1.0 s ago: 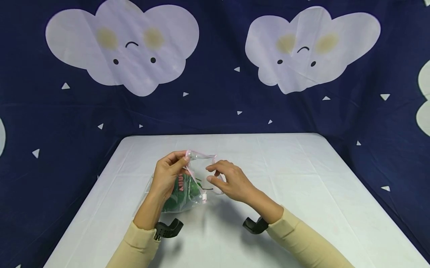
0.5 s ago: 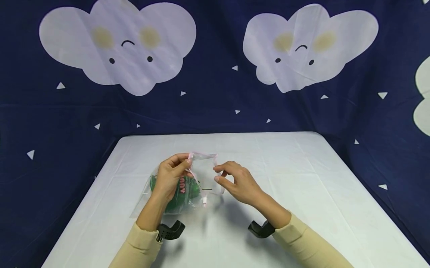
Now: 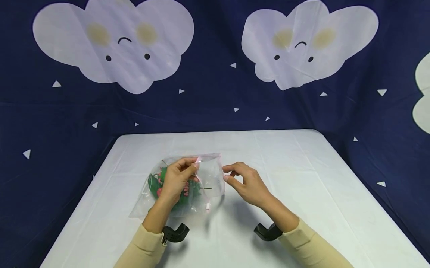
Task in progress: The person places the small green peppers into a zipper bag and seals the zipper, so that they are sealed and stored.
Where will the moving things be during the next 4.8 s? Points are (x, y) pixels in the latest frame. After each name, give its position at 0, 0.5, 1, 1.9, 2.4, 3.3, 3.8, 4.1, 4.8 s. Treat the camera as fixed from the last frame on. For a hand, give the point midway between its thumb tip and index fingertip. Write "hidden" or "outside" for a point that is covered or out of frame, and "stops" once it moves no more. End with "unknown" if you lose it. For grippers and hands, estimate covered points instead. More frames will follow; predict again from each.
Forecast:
left hand: (199, 163) (206, 168) (210, 172) (206, 184) (209, 200) (206, 230) (209, 232) (210, 228) (210, 225)
right hand: (224, 174) (231, 178) (234, 183) (234, 192) (231, 199) (225, 214) (219, 219) (216, 220) (213, 219)

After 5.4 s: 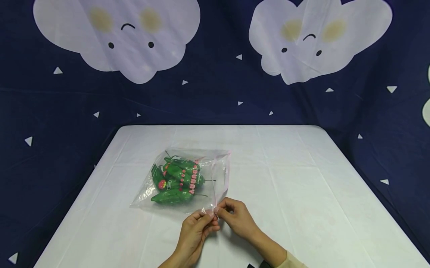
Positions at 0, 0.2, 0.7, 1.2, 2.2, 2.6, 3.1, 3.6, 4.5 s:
right hand: (216, 212) (216, 212) (217, 210) (219, 195) (229, 167) (226, 157) (222, 147) (219, 142) (228, 143)

